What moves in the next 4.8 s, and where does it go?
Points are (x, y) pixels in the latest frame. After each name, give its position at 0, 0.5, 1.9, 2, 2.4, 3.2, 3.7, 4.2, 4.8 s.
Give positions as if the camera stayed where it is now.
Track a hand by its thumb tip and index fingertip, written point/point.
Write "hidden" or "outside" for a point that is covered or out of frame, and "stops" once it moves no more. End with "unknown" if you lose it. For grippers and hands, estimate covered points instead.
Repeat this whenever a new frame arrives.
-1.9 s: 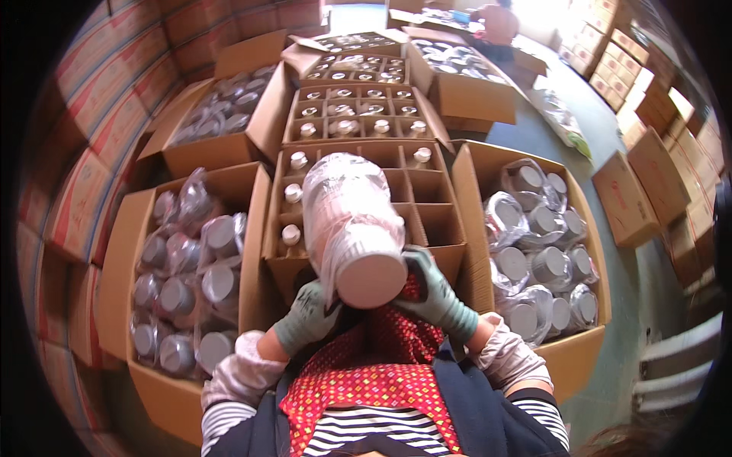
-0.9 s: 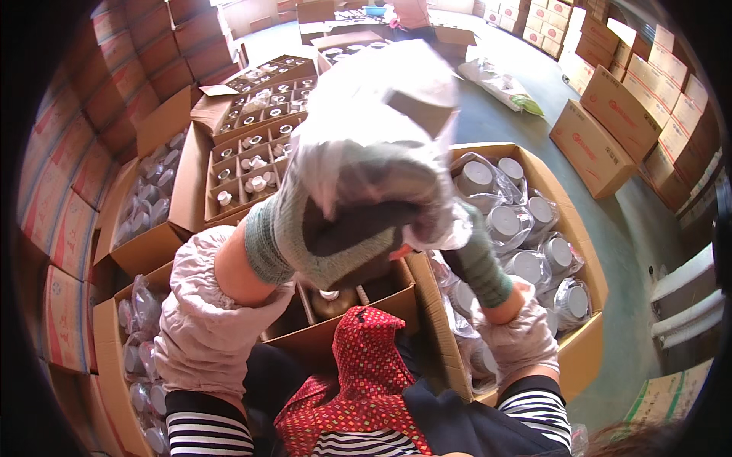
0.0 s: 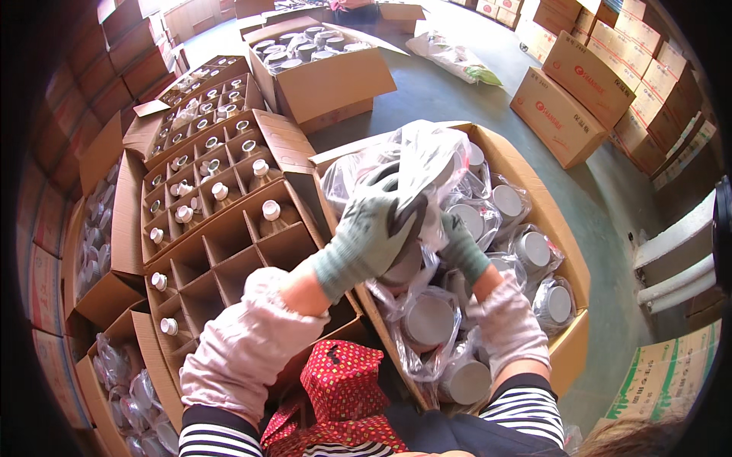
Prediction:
pink thermos wrapped in plastic: (395, 185) (375, 211) hidden hidden (371, 193) stops
beige thermos body with handle: (425, 186) (425, 186) (297, 306) (300, 293) (208, 339) (222, 397) (235, 405) (220, 441) (194, 411)
clear plastic bag: (425, 182) (425, 182) (303, 279) (310, 264) (172, 355) (86, 420) (209, 239) (178, 273) (178, 273)
round gray thermos base cap: hidden hidden hidden hidden (107, 227) (146, 319) (164, 319) (142, 394) (173, 343)
left hand: (420, 211)/(420, 191) (390, 254)/(380, 249) (308, 280)/(360, 278) (287, 301)/(337, 292) (183, 342)/(217, 316) (153, 365)/(173, 341) (170, 387)/(190, 364) (203, 411)/(175, 384) (125, 336)/(137, 321)
right hand: (421, 227)/(420, 212) (386, 240)/(385, 231) (226, 318)/(155, 273) (195, 452)/(179, 443) outside unknown

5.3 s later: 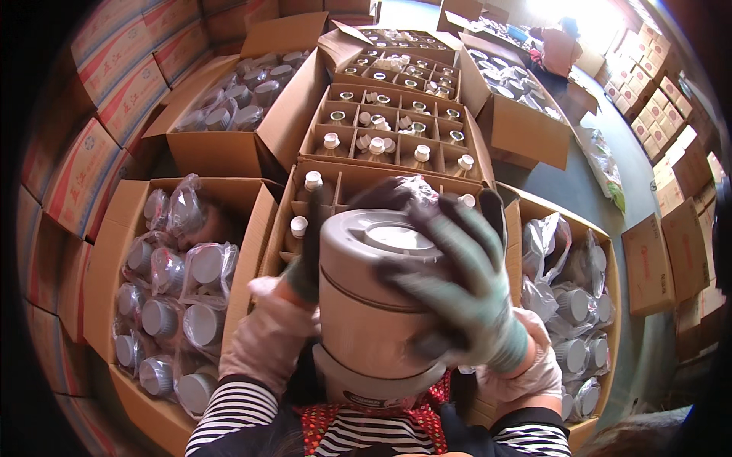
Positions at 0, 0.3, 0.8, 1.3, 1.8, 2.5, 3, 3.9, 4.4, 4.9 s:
beige thermos body with handle: (380, 340) (382, 321) (382, 321) (382, 321) (382, 321) (390, 330) (381, 355) (370, 316) (367, 321) (360, 324)
round gray thermos base cap: (391, 243) (400, 216) (352, 141) (351, 180) (222, 163) (222, 320) (265, 344) (368, 214) (369, 227) (359, 230)
silvery glass thermos liner: (465, 205) (461, 207) (454, 210) (469, 189) (373, 125) (406, 251) (371, 300) hidden hidden hidden
left hand: (268, 188)/(363, 182) (320, 216)/(361, 162) (318, 158)/(330, 145) (328, 222)/(351, 211) (268, 149)/(307, 123) (241, 260)/(303, 218) (273, 277)/(313, 245) (301, 212)/(342, 201) (288, 222)/(320, 189) (268, 194)/(332, 194)
right hand: (426, 318)/(412, 250) (445, 230)/(445, 176) (443, 190)/(458, 182) (474, 172)/(488, 153) (463, 210)/(470, 168) (464, 239)/(486, 194) (406, 302)/(367, 271) (435, 205)/(399, 199) (449, 210)/(407, 205) (449, 226)/(429, 188)

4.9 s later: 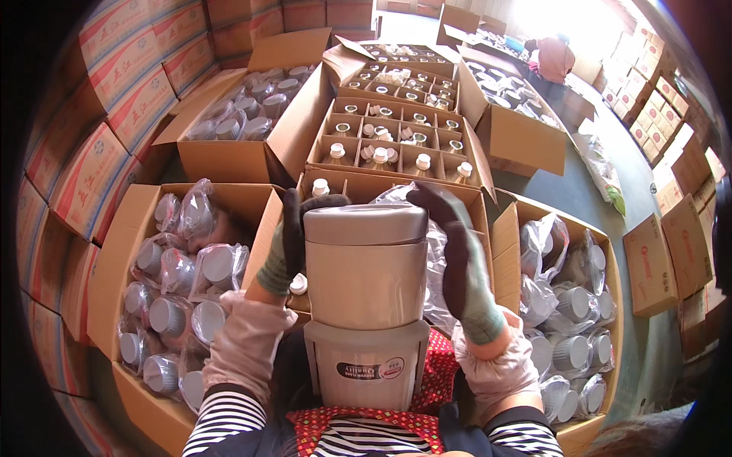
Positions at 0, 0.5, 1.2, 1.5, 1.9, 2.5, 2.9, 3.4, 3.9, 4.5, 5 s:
beige thermos body with handle: (366, 322) (372, 324) (372, 320) (378, 325) (378, 322) (379, 323) (387, 330) (373, 331) (377, 312) (368, 306) (372, 302)
round gray thermos base cap: (366, 224) (376, 215) (376, 222) (379, 228) (380, 226) (380, 227) (389, 239) (365, 232) (370, 220) (366, 215) (374, 213)
left hand: (284, 192)/(340, 195) (306, 200)/(361, 194) (304, 202)/(353, 182) (312, 202)/(369, 215) (321, 182)/(374, 201) (337, 183)/(376, 209) (349, 194)/(371, 214) (349, 183)/(379, 202) (344, 231)/(356, 195) (301, 199)/(340, 189) (290, 184)/(331, 173)
right hand: (446, 215)/(428, 186) (420, 218)/(406, 201) (435, 206)/(408, 196) (425, 217)/(407, 211) (433, 206)/(407, 206) (406, 214)/(395, 208) (411, 228)/(403, 219) (392, 224)/(385, 220) (406, 220)/(385, 207) (421, 209)/(401, 190) (431, 199)/(412, 181)

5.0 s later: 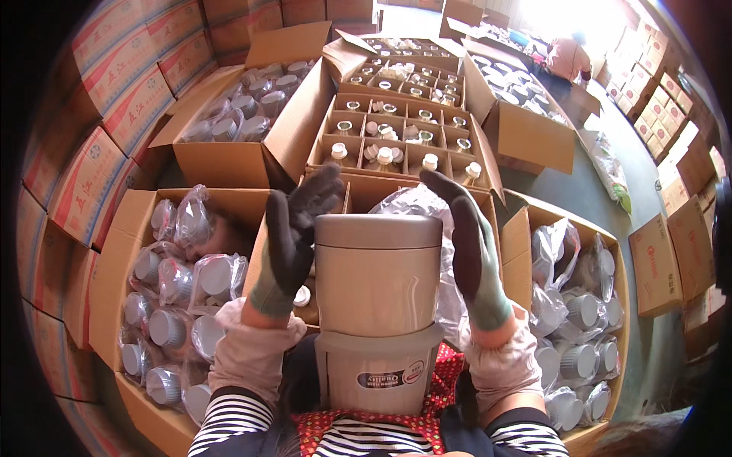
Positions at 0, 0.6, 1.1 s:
beige thermos body with handle: (377, 328) (385, 346) (412, 426)
round gray thermos base cap: (379, 230) (393, 242) (452, 344)
left hand: (284, 199)/(330, 183) (321, 213)/(359, 231) (337, 319)/(398, 321)
right hand: (444, 216)/(420, 192) (439, 222)/(418, 217) (452, 323)/(434, 292)

